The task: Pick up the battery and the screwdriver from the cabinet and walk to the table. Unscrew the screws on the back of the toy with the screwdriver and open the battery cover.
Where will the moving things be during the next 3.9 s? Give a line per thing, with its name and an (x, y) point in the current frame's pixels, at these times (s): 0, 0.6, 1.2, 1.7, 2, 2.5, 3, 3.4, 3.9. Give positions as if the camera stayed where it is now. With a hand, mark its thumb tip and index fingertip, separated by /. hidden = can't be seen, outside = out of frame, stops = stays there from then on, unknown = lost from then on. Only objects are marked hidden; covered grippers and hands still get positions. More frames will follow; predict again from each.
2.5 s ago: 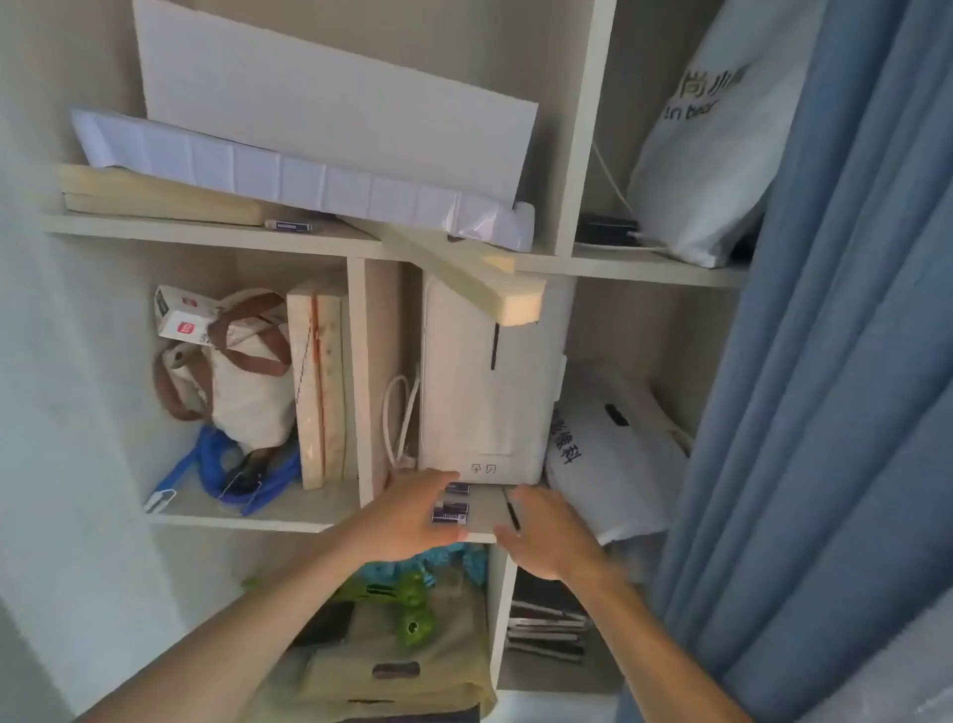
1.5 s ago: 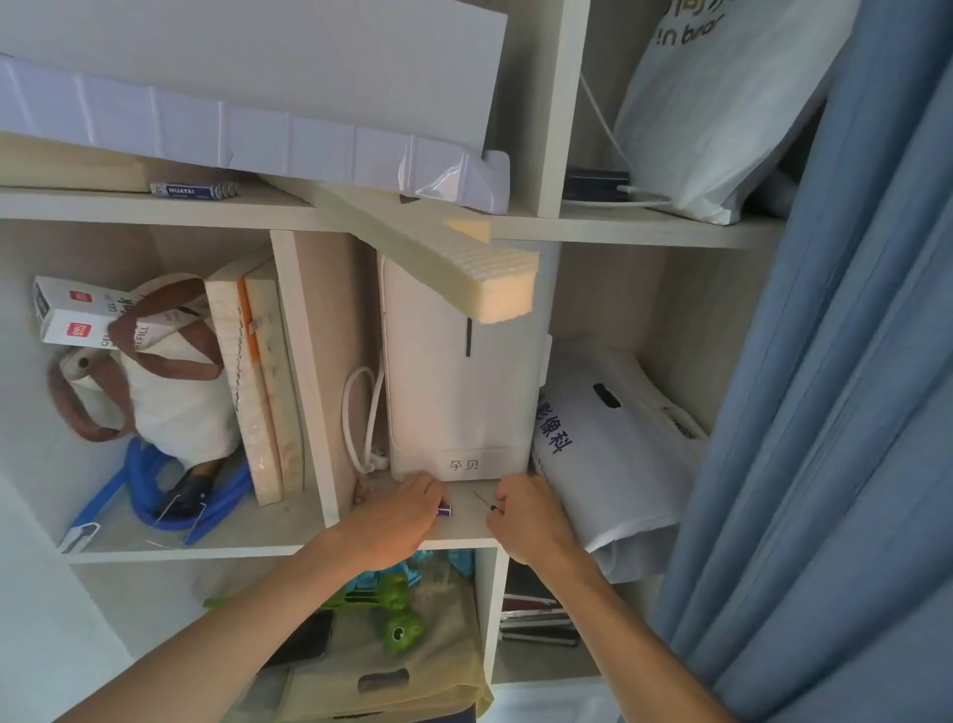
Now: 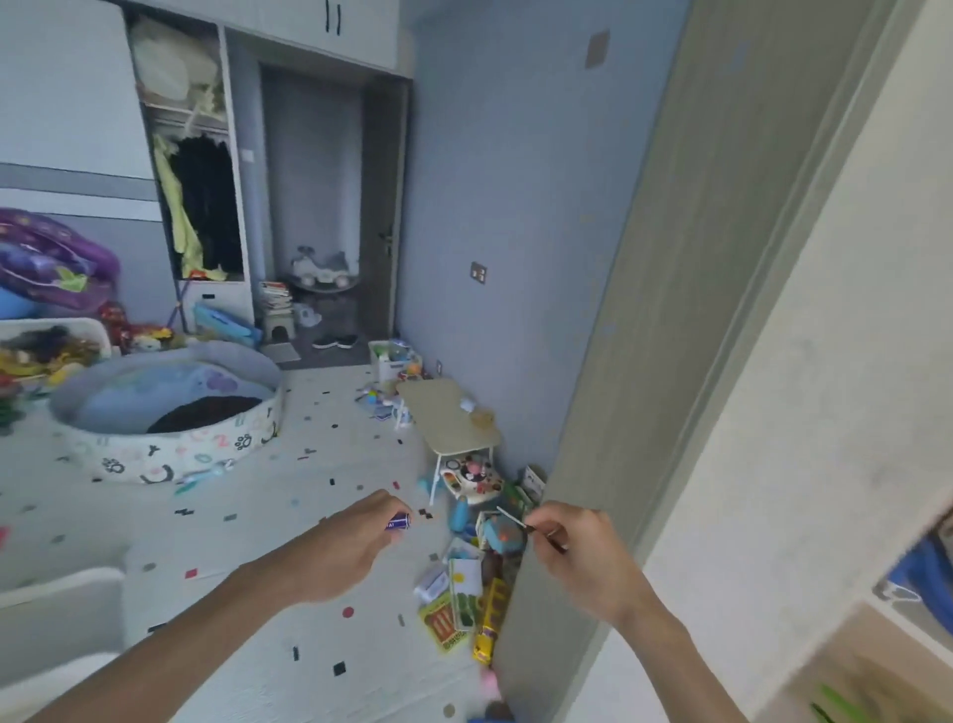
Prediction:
small black-handled screwdriver: (527, 528) (371, 385) (320, 306) (344, 280) (374, 269) (430, 281) (461, 317) (463, 388) (460, 424)
dark blue battery: (398, 523) (274, 394) (252, 298) (292, 266) (331, 258) (415, 271) (458, 309) (459, 384) (453, 422)
left hand: (394, 527)/(406, 526) (271, 392)/(280, 389) (252, 293)/(255, 294) (291, 261)/(296, 262) (330, 254)/(333, 256) (410, 269)/(415, 270) (455, 305)/(459, 308) (457, 381)/(458, 383) (451, 419)/(454, 420)
right hand: (542, 536)/(530, 538) (379, 392)/(370, 392) (323, 311)/(317, 311) (344, 281)/(340, 282) (373, 269)/(370, 271) (431, 284)/(428, 282) (461, 318)/(462, 318) (463, 389)/(463, 388) (459, 425)/(459, 424)

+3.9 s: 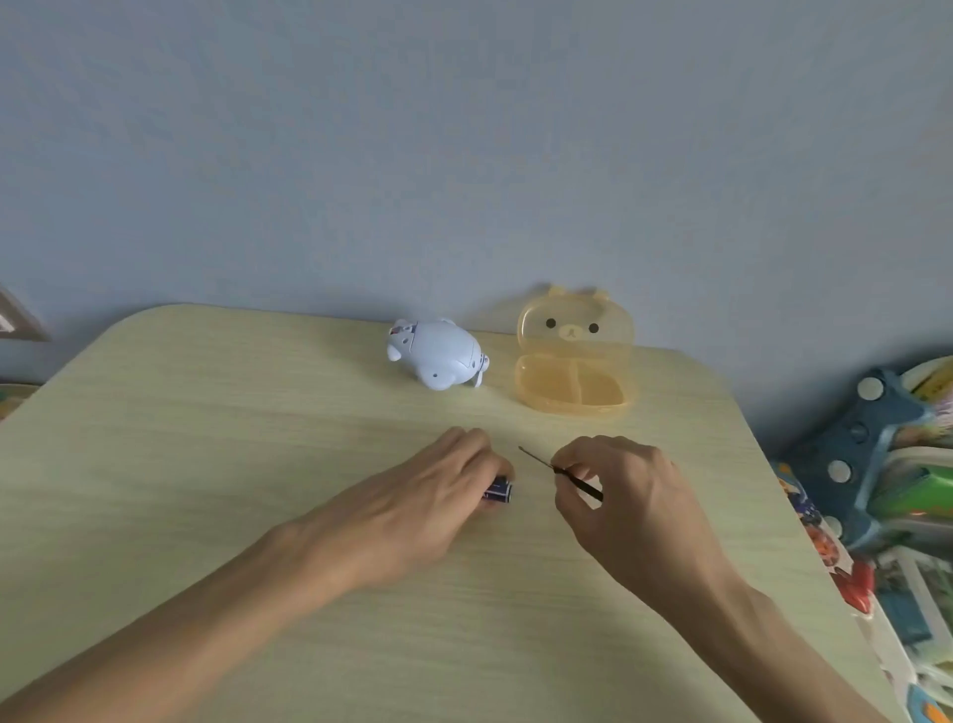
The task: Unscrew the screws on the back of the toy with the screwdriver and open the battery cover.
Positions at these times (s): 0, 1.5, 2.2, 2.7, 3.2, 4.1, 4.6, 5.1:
small black-handled screwdriver: (566, 474) (577, 508) (594, 455) (621, 581) (601, 615) (589, 616) (580, 584) (673, 524)
light blue animal toy: (438, 353) (438, 353) (449, 389) (522, 620) (523, 649) (530, 643) (523, 634) (514, 628)
light blue battery cover: hidden hidden (466, 381) (550, 613) (552, 641) (560, 635) (554, 627) (541, 618)
dark blue battery: (496, 490) (438, 523) (438, 523) hidden hidden hidden hidden hidden
left hand: (467, 488)/(502, 484) (437, 371)/(403, 276) (416, 425)/(435, 354) (459, 621)/(509, 549) (491, 684)/(540, 576) (471, 644)/(525, 577) (472, 646)/(521, 569) (481, 662)/(510, 560)
right hand: (566, 477)/(561, 475) (577, 511)/(581, 508) (628, 471)/(627, 483) (677, 593)/(658, 576) (647, 613)/(628, 593) (623, 581)/(663, 647) (641, 587)/(605, 589) (725, 516)/(726, 563)

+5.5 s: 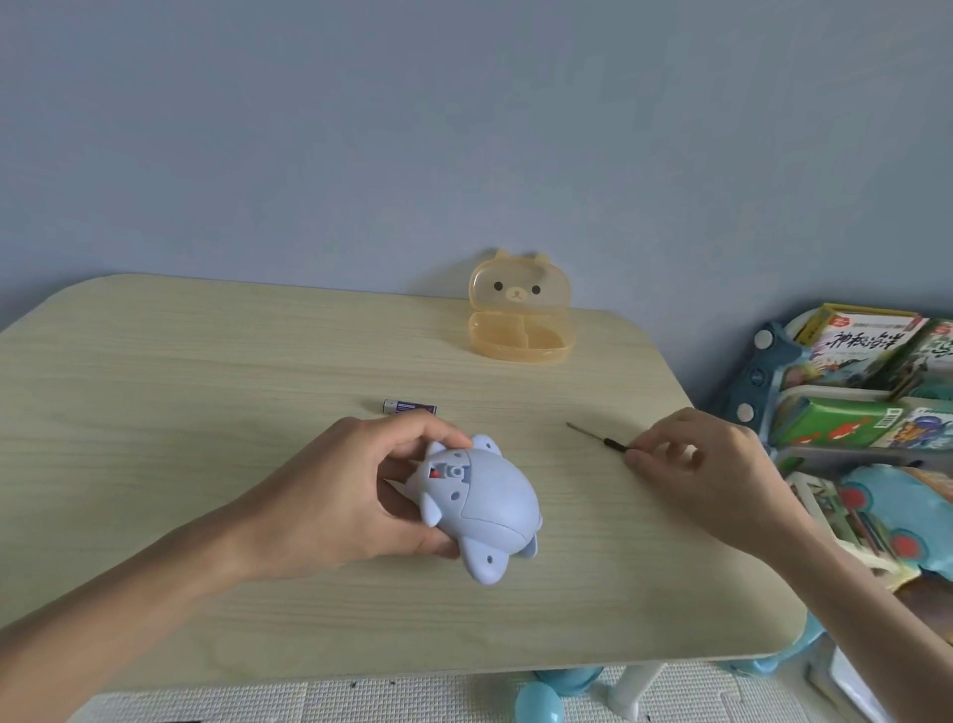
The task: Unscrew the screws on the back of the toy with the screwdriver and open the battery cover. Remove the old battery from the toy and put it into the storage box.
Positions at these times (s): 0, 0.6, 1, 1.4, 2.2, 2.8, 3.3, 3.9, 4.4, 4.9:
light blue animal toy: (479, 504) (478, 505) (478, 517) (476, 519) (474, 520) (474, 522) (501, 498) (508, 523) (501, 522) (501, 515)
light blue battery cover: (502, 496) (500, 497) (501, 501) (496, 500) (580, 431) (586, 457) stops
orange Huatai battery: hidden hidden hidden hidden (487, 493) (486, 491) (510, 464) (499, 484) (490, 471) (492, 472)
orange Huatai battery: hidden hidden hidden hidden (485, 515) (484, 514) (510, 487) (506, 506) (522, 501) (515, 499)
orange Huatai battery: hidden hidden hidden hidden (481, 537) (481, 539) (509, 515) (519, 530) (499, 527) (494, 523)
left hand: (459, 546)/(470, 453) (459, 546)/(474, 451) (453, 539)/(467, 472) (432, 530)/(455, 481) (435, 551)/(463, 467) (443, 559)/(462, 462) (474, 555)/(475, 448) (515, 526)/(545, 487) (527, 489)/(526, 467) (504, 482)/(514, 474)
right hand: (634, 460)/(636, 461) (521, 516)/(491, 448) (499, 572)/(432, 479) (488, 573)/(416, 474) (572, 468)/(569, 388) (565, 495)/(547, 423) (521, 603)/(510, 430) (521, 556)/(490, 451) (515, 543)/(491, 466) (510, 545)/(487, 449)

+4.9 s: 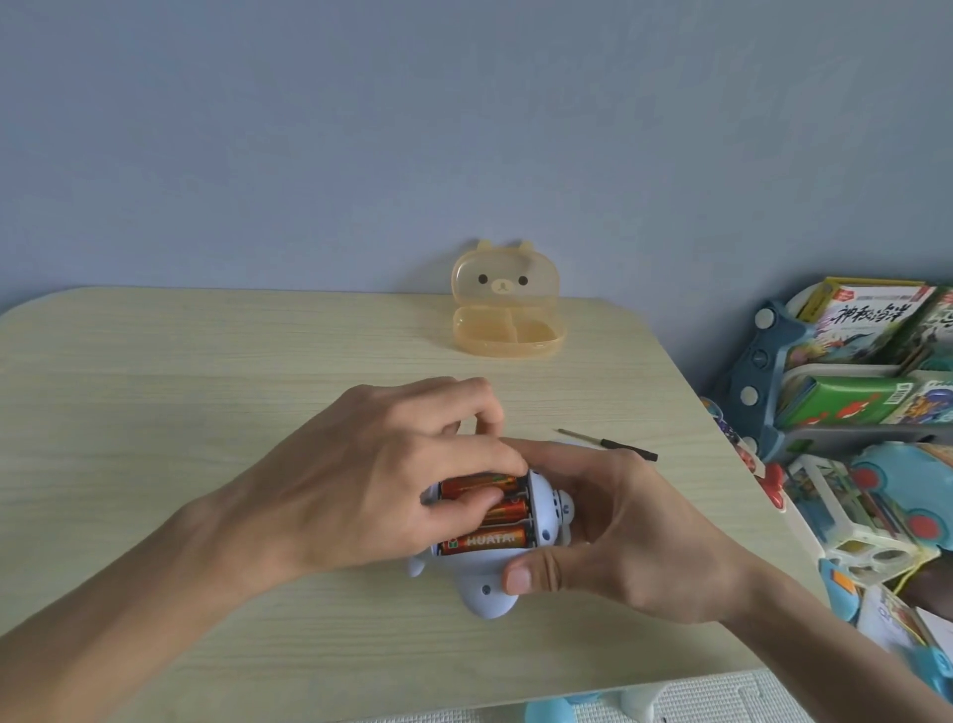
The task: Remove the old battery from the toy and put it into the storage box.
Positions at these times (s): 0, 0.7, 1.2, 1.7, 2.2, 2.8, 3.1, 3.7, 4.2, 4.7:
light blue animal toy: (491, 531) (507, 502) (541, 500) (533, 501) (513, 494) (492, 531) (491, 538) (488, 547) (489, 541) (491, 527)
orange Huatai battery: (479, 483) (499, 319) (496, 292) (484, 331) stops
orange Huatai battery: (506, 511) (516, 484) (556, 480) (543, 485) (515, 483) (496, 526) (498, 534) (505, 534) (505, 526) (511, 514)
orange Huatai battery: (484, 540) (509, 514) (541, 515) (533, 517) (515, 510) (499, 549) (498, 555) (495, 560) (500, 553) (487, 542)
left hand: (493, 494)/(504, 483) (505, 321)/(517, 288) (502, 308)/(509, 294) (490, 339)/(495, 326) (474, 574)/(483, 436) (454, 576)/(490, 460) (451, 577)/(484, 470) (455, 575)/(496, 472) (451, 580)/(478, 468) (453, 576)/(472, 462)
right hand: (503, 563)/(472, 457) (526, 544)/(508, 430) (563, 552)/(545, 429) (552, 553)/(533, 433) (538, 562)/(511, 439) (530, 636)/(486, 509) (511, 611)/(454, 524) (509, 640)/(457, 522) (489, 524)/(476, 506) (509, 521)/(506, 504)

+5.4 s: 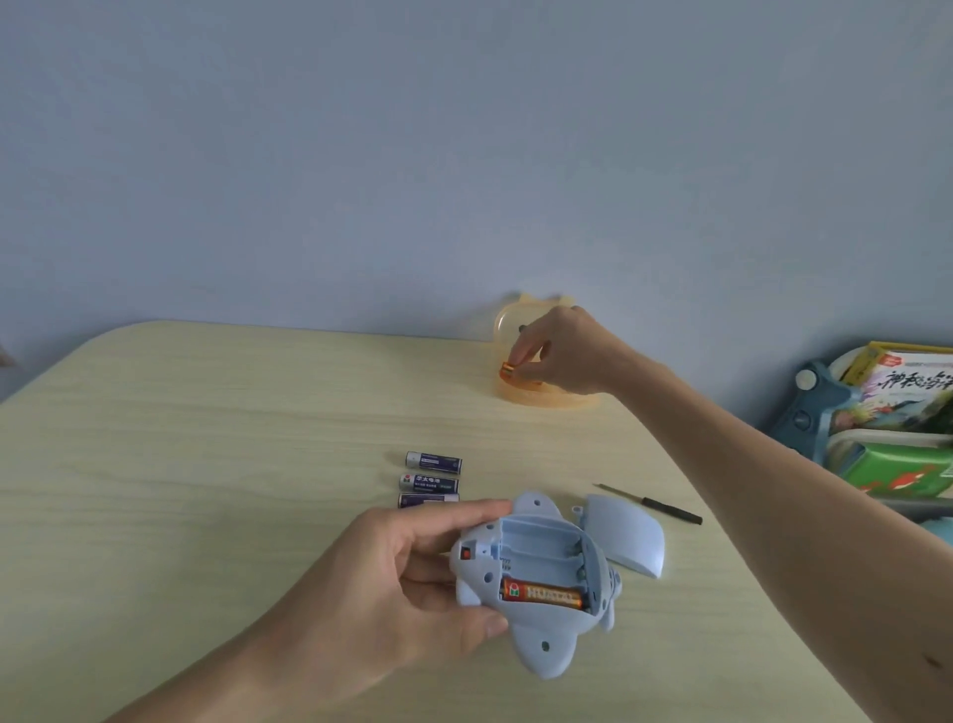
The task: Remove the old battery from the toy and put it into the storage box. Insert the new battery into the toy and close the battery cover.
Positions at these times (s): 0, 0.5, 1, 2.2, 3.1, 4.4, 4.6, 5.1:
light blue animal toy: (535, 575) (535, 573) (541, 571) (579, 618) (552, 598) (559, 580) (552, 585) (502, 605)
orange Huatai battery: (542, 593) (542, 593) (545, 592) (576, 622) (579, 590) (524, 379) stops
left hand: (489, 627)/(508, 515) (493, 632)/(505, 510) (506, 636)/(520, 505) outside/(622, 649) (567, 604)/(586, 581) (541, 546)/(540, 469) (522, 682)/(530, 517) (464, 669)/(482, 539)
right hand: (514, 370)/(515, 366) (535, 372)/(532, 370) (600, 675)/(582, 513) (604, 659)/(563, 534) (584, 646)/(556, 514) (602, 646)/(576, 510) (599, 651)/(569, 517) (584, 494)/(549, 448)

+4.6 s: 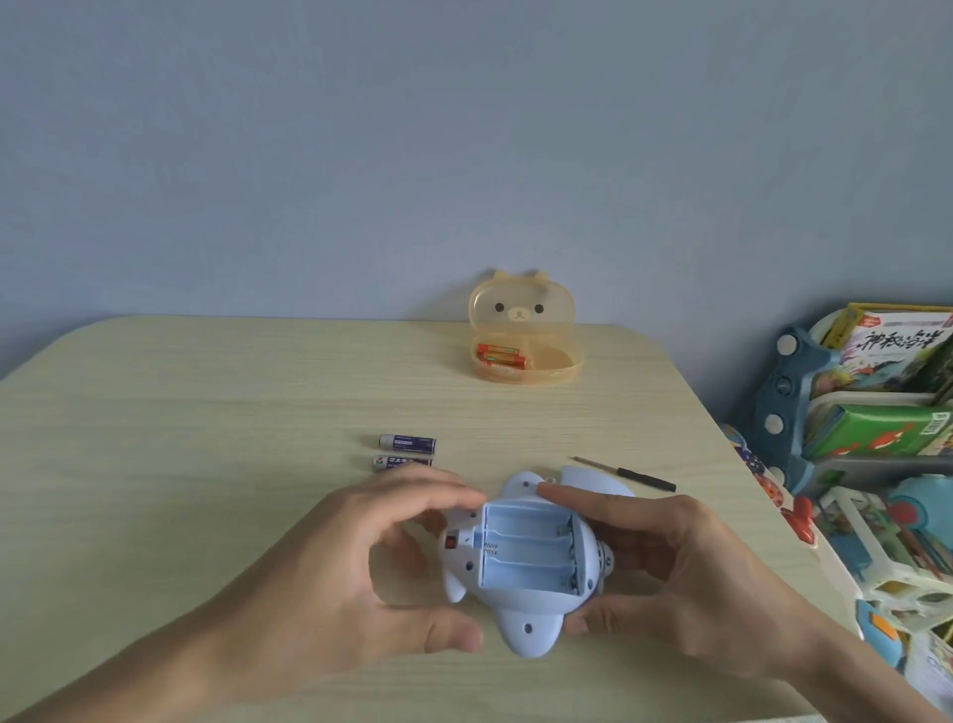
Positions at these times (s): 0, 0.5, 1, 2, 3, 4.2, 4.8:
light blue animal toy: (524, 558) (471, 579) (476, 579) (476, 580) stops
dark blue battery: (407, 443) (407, 443) (407, 443) (492, 519) (480, 535) (483, 553) (482, 547)
dark blue battery: (402, 462) (402, 462) (402, 462) (402, 462) (402, 462) hidden (513, 569)
left hand: (486, 651)/(495, 492) (435, 642)/(450, 516) (444, 633)/(449, 503) (443, 632)/(452, 510) (439, 629)/(455, 519) (441, 645)/(461, 514) (436, 651)/(453, 519)
right hand: (570, 619)/(540, 491) (551, 466)/(515, 424) (399, 410)/(394, 413) (505, 520)/(476, 489) (482, 538)/(480, 547) (383, 491)/(366, 484) (547, 569)/(547, 550)

